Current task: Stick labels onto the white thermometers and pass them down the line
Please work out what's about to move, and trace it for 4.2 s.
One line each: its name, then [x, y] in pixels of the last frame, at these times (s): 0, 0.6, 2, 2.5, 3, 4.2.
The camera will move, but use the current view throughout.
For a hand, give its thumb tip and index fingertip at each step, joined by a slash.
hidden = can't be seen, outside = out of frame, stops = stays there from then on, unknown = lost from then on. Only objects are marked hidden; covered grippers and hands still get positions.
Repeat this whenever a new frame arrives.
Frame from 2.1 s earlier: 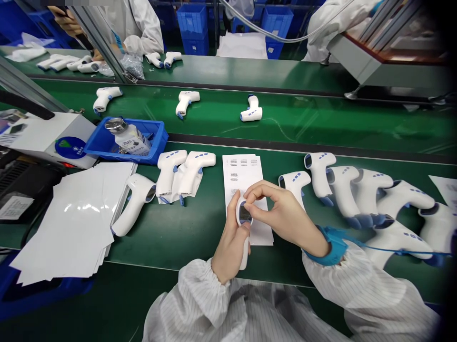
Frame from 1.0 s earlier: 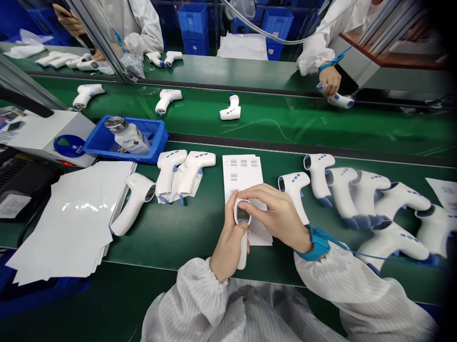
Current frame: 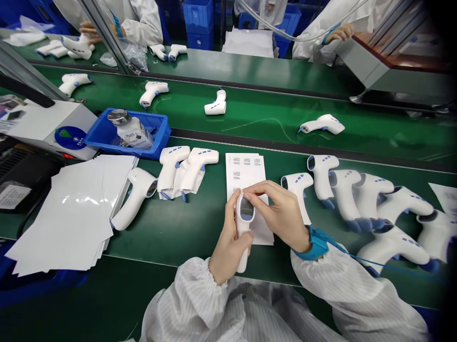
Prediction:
white and blue thermometer: [244, 223] [223, 191] [183, 67] stops
white and blue thermometer: [216, 105] [216, 105] [172, 95] [207, 85] [256, 104] [211, 227]
left hand: [253, 227]/[238, 190] [246, 206]/[216, 163] [199, 161]/[212, 167] unknown
right hand: [248, 195]/[246, 197] [224, 209]/[213, 187] [186, 102]/[182, 93] [213, 99]/[217, 93] [254, 110]/[260, 106] [240, 234]/[236, 233]

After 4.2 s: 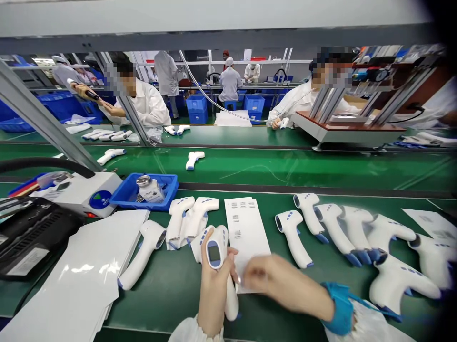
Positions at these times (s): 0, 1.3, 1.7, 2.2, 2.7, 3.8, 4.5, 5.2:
white and blue thermometer: [220, 261] [245, 244] [252, 246] [252, 244] [252, 245] [250, 228] [249, 246] [253, 199]
left hand: [231, 248]/[210, 230] [253, 246]/[234, 223] [258, 259]/[245, 227] [257, 259]/[243, 227] [251, 250]/[243, 228] [247, 241]/[244, 226] [246, 239]/[240, 223] [256, 233]/[244, 217]
right hand: [245, 276]/[242, 276] [259, 257]/[263, 260] [254, 238]/[257, 242] [253, 236]/[255, 239] [253, 235]/[253, 238] [256, 234]/[259, 236] [256, 235]/[259, 227] [258, 211]/[260, 209]

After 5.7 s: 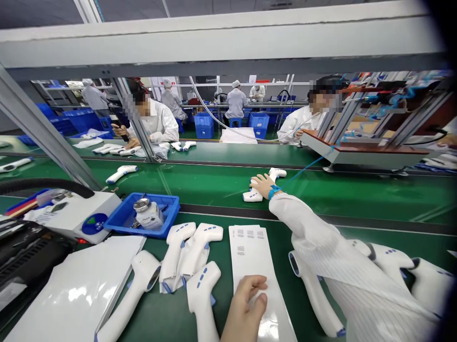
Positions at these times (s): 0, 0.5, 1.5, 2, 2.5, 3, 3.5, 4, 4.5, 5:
white and blue thermometer: [253, 195] [240, 279] [234, 268] [232, 274] [257, 316] [260, 310] [262, 309] [263, 314] [263, 315] [265, 302]
white label sheet: [258, 274] [258, 274] [271, 310] [279, 326] stops
left hand: [265, 293]/[268, 282] [245, 264]/[212, 246] [243, 250]/[227, 227] [245, 255]/[227, 227] [269, 311]/[247, 268] [268, 313]/[247, 268] [269, 321]/[248, 269] [258, 302]/[244, 269] [258, 306]/[245, 270] [251, 292]/[247, 268]
right hand: [251, 187]/[251, 182] [249, 312]/[238, 280] [250, 251]/[247, 255] [266, 309]/[264, 307] [263, 290]/[263, 297] [260, 283]/[260, 288] [259, 282]/[260, 288] [260, 283]/[261, 288] [262, 285]/[261, 287] [264, 281]/[266, 287]

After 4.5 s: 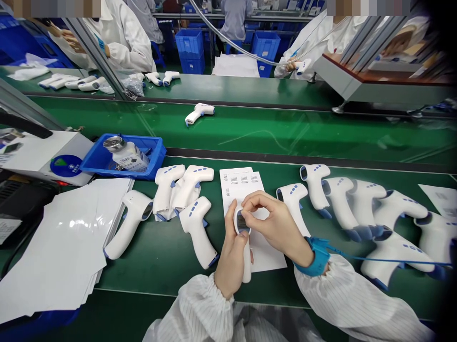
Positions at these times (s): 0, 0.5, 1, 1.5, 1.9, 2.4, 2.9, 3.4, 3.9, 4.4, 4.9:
white and blue thermometer: [197, 228] [197, 228] [197, 228] [197, 228] [196, 225] [172, 226] [210, 234] [231, 233] [232, 229] [235, 228] [234, 226]
white and blue thermometer: [243, 236] hidden hidden hidden [252, 141] [248, 117] stops
white label sheet: [261, 240] [261, 240] [261, 240] [261, 240] [261, 240] [253, 226] [247, 242] [250, 237] stops
left hand: [242, 227]/[233, 203] [236, 218]/[234, 200] [241, 221]/[234, 201] [256, 244]/[225, 193] [212, 233]/[185, 215] [191, 233]/[174, 212] [221, 227]/[216, 191] [244, 216]/[227, 193] [243, 217]/[227, 193] [246, 218]/[228, 191] [244, 222]/[229, 191]
right hand: [247, 213]/[246, 214] [249, 209]/[250, 214] [250, 221]/[258, 206] [235, 238]/[235, 204] [255, 157]/[257, 146] [230, 230]/[234, 199] [249, 216]/[242, 206] [253, 188]/[249, 190] [252, 200]/[251, 204] [245, 215]/[247, 217] [240, 203]/[242, 206]

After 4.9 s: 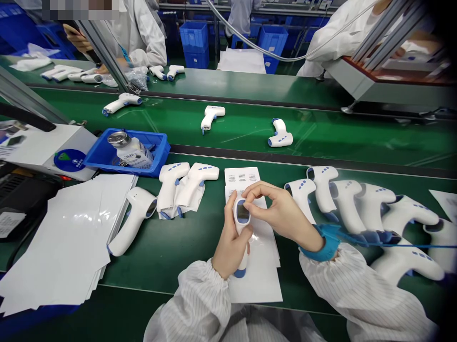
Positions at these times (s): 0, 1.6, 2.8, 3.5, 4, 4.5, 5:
white and blue thermometer: [241, 228] hidden [228, 147] [134, 94] stops
white and blue thermometer: [281, 136] [281, 136] [281, 136] [236, 228] [237, 228] [236, 229] [241, 227]
right hand: [247, 204]/[249, 208] [245, 193]/[245, 199] [236, 161]/[236, 154] [252, 199]/[248, 197] [245, 186]/[242, 188] [260, 219]/[260, 223] [247, 208]/[247, 211]

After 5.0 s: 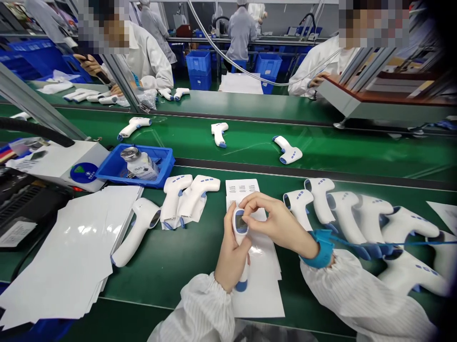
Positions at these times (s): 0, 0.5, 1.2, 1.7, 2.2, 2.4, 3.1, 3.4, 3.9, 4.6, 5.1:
white and blue thermometer: [241, 236] [241, 234] [243, 239] [242, 238] [234, 235] [242, 188] [249, 119] stops
white and blue thermometer: [288, 151] [288, 151] [288, 151] [288, 151] [288, 151] [288, 151] [227, 145] [223, 205] [228, 246] [225, 236] [233, 242]
left hand: [252, 231]/[233, 202] [250, 235]/[234, 201] [244, 224]/[233, 204] [244, 223]/[232, 204] [232, 220]/[219, 201] [236, 212]/[226, 194] [249, 226]/[247, 214] [239, 216]/[211, 200] [240, 230]/[221, 211] [241, 230]/[222, 210] [246, 230]/[228, 209]
right hand: [247, 218]/[247, 221] [246, 214]/[245, 217] [245, 213]/[245, 216] [241, 218]/[240, 213] [243, 212]/[242, 217] [246, 205]/[246, 201] [237, 152]/[235, 150] [235, 225]/[229, 212] [248, 224]/[244, 224] [235, 198]/[234, 201] [255, 245]/[262, 246]

